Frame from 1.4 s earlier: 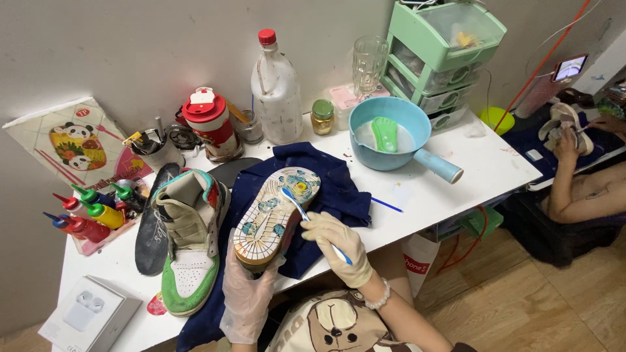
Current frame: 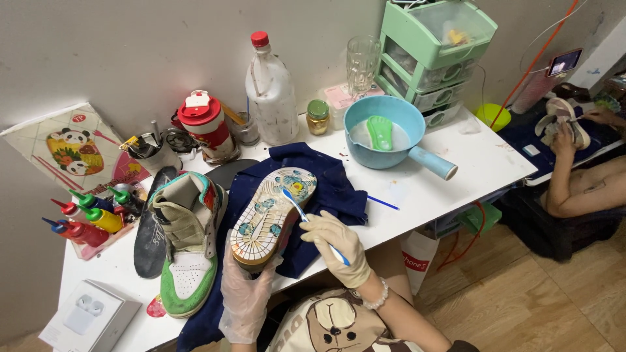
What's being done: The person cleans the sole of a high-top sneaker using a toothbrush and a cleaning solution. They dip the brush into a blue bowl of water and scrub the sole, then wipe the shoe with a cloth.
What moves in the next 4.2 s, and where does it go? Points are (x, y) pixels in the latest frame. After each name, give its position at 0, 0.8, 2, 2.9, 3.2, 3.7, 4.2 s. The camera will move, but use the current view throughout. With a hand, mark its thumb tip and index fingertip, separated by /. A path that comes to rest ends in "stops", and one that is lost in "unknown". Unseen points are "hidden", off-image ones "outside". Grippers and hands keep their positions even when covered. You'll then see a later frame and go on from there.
blue and white toothbrush: (316, 227) (323, 230) (312, 209) (329, 214) (305, 203) (331, 203) (332, 198)
right hand: (316, 236)/(303, 237) (324, 237)/(312, 241) (315, 216)/(301, 221) (333, 218)/(319, 222) (308, 211)/(295, 212) (331, 204)/(319, 208) (332, 197)/(321, 204)

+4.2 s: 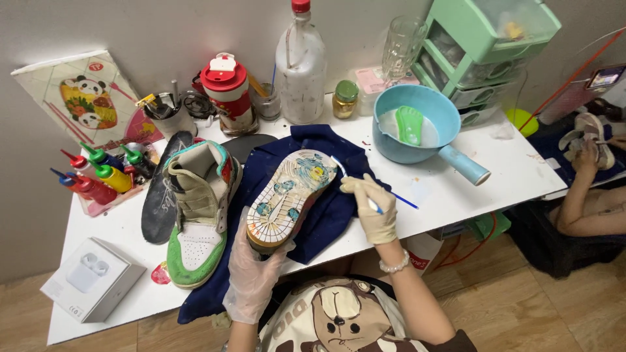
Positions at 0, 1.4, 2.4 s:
blue and white toothbrush: (356, 186) (330, 182) (350, 191)
right hand: (355, 184)/(342, 191) (327, 186)/(317, 187) (344, 196)/(338, 196)

